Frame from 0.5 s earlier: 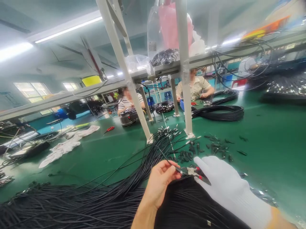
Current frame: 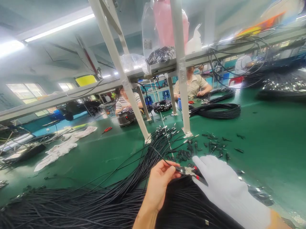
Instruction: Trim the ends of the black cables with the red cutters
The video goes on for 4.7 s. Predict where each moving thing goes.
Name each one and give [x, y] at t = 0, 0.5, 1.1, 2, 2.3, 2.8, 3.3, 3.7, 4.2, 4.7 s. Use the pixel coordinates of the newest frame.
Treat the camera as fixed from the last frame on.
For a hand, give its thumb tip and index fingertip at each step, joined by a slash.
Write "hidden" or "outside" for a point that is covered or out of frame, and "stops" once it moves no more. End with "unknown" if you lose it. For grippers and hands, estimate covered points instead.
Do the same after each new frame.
short black cable with plug: [172, 165] [172, 165] [171, 166] [170, 169] [165, 173] [168, 173] [169, 172] [169, 168] [176, 174] [175, 171]
left hand: [177, 165]/[177, 165] [178, 166]/[178, 165] [178, 164]/[176, 168] [178, 170]/[180, 166] [173, 171]/[178, 164] [173, 171]/[179, 164] [176, 170]/[180, 162] [168, 158]/[169, 165] [173, 162]/[174, 169] [177, 164]/[177, 172]
right hand: [198, 171]/[196, 159] [195, 175]/[202, 179] [193, 172]/[199, 171] [198, 172]/[201, 170] [193, 174]/[194, 168] [200, 172]/[199, 174] [197, 173]/[199, 175] [196, 168]/[195, 163] [194, 172]/[190, 160] [199, 173]/[190, 160]

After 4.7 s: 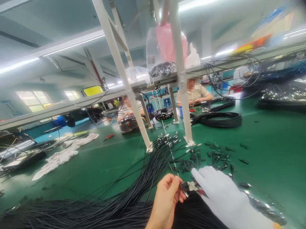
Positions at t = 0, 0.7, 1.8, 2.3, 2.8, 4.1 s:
red-handled cutters: [195, 187] [199, 184] [239, 147] hidden hidden [196, 179]
short black cable with plug: [179, 183] [183, 184] [185, 178] [182, 178] [180, 176] [180, 179]
left hand: [181, 175]/[181, 184] [191, 184]/[186, 195] [189, 181]/[193, 190] [186, 181]/[189, 184] [184, 179]/[187, 180] [184, 178]/[189, 183]
right hand: [203, 185]/[194, 171] [208, 181]/[201, 176] [231, 145]/[230, 151] unknown

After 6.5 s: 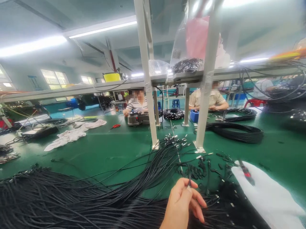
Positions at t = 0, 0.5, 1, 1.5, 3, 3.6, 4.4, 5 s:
red-handled cutters: [245, 170] [234, 177] [221, 183] [208, 190] [205, 190] [205, 195] [210, 200] [203, 191]
short black cable with plug: [190, 181] [190, 182] [191, 181] [190, 188] [189, 180] [189, 181] [192, 182] [188, 178]
left hand: [192, 184]/[195, 187] [193, 185]/[196, 183] [195, 188]/[197, 186] [195, 191]/[196, 186] [199, 188]/[191, 180] [197, 188]/[190, 182] [200, 188]/[193, 179] [198, 185]/[190, 177]

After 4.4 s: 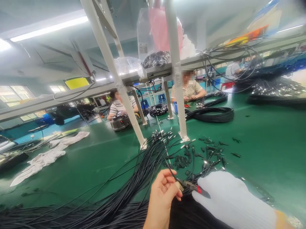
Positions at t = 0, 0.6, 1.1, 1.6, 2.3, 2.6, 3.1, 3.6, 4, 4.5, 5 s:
red-handled cutters: [195, 188] [188, 180] [190, 182] [196, 181] [190, 182] [190, 183] [191, 185] [195, 191] [195, 185] [194, 187] [196, 187]
short black cable with plug: [175, 177] [171, 174] [169, 175] [173, 179] [172, 177] [172, 178] [172, 176] [175, 180] [176, 176] [175, 177] [184, 185]
left hand: [181, 181]/[176, 173] [179, 179]/[173, 173] [177, 177]/[170, 169] [174, 172]/[173, 179] [172, 172]/[171, 181] [173, 173]/[173, 180] [175, 174]/[175, 181] [175, 176]/[175, 181] [185, 182]/[179, 174] [185, 184]/[182, 172] [190, 194]/[188, 177]
right hand: [196, 185]/[207, 194] [198, 180]/[203, 184] [193, 181]/[203, 185] [192, 180]/[197, 187] [198, 183]/[200, 181] [199, 183]/[202, 183] [200, 185]/[204, 188] [194, 189]/[206, 198] [200, 185]/[208, 193] [197, 185]/[204, 192] [196, 187]/[209, 199]

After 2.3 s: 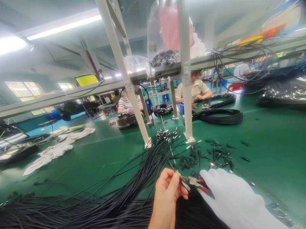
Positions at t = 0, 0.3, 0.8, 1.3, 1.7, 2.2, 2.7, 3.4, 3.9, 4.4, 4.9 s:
red-handled cutters: [197, 183] [196, 184] [197, 185] [202, 192] [201, 187] [200, 188] [203, 188] [197, 182] [197, 183] [197, 184] [201, 180]
short black cable with plug: [179, 176] [179, 177] [180, 175] [182, 180] [183, 175] [182, 177] [192, 185] [179, 174] stops
left hand: [180, 171]/[178, 180] [181, 172]/[180, 179] [183, 174]/[182, 180] [183, 176]/[182, 180] [193, 182]/[186, 174] [193, 184]/[189, 172] [199, 194]/[196, 177] [189, 181]/[184, 165] [189, 181]/[184, 166] [190, 184]/[186, 167] [189, 182]/[185, 168]
right hand: [204, 184]/[207, 182] [206, 185]/[209, 184] [207, 187]/[211, 190] [201, 190]/[213, 200] [207, 186]/[215, 195] [204, 187]/[211, 194] [203, 188]/[217, 201] [202, 182]/[209, 182] [204, 183]/[210, 185] [208, 180]/[210, 185] [205, 181]/[208, 177]

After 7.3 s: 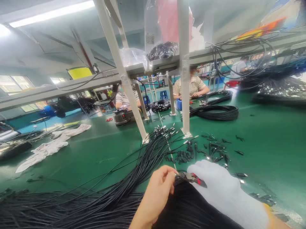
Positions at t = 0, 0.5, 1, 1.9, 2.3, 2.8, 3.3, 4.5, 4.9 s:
red-handled cutters: [193, 179] [191, 173] [188, 176] [189, 180] [192, 179] [192, 177] [185, 171] [184, 172] [187, 175]
short black cable with plug: [177, 174] [173, 173] [172, 175] [173, 176] [176, 174] [175, 172] [169, 169] [168, 171] [171, 171]
left hand: [177, 172]/[179, 178] [172, 161]/[173, 170] [172, 166]/[174, 177] [174, 164]/[174, 176] [176, 164]/[177, 173] [173, 163]/[176, 167] [166, 160]/[170, 169] [167, 161]/[170, 171] [168, 162]/[171, 169]
right hand: [194, 177]/[194, 180] [198, 171]/[194, 160] [196, 174]/[193, 162] [196, 182]/[199, 184] [193, 180]/[199, 186] [192, 177]/[203, 187] [191, 172]/[192, 168] [192, 170]/[192, 167] [190, 175]/[195, 179]

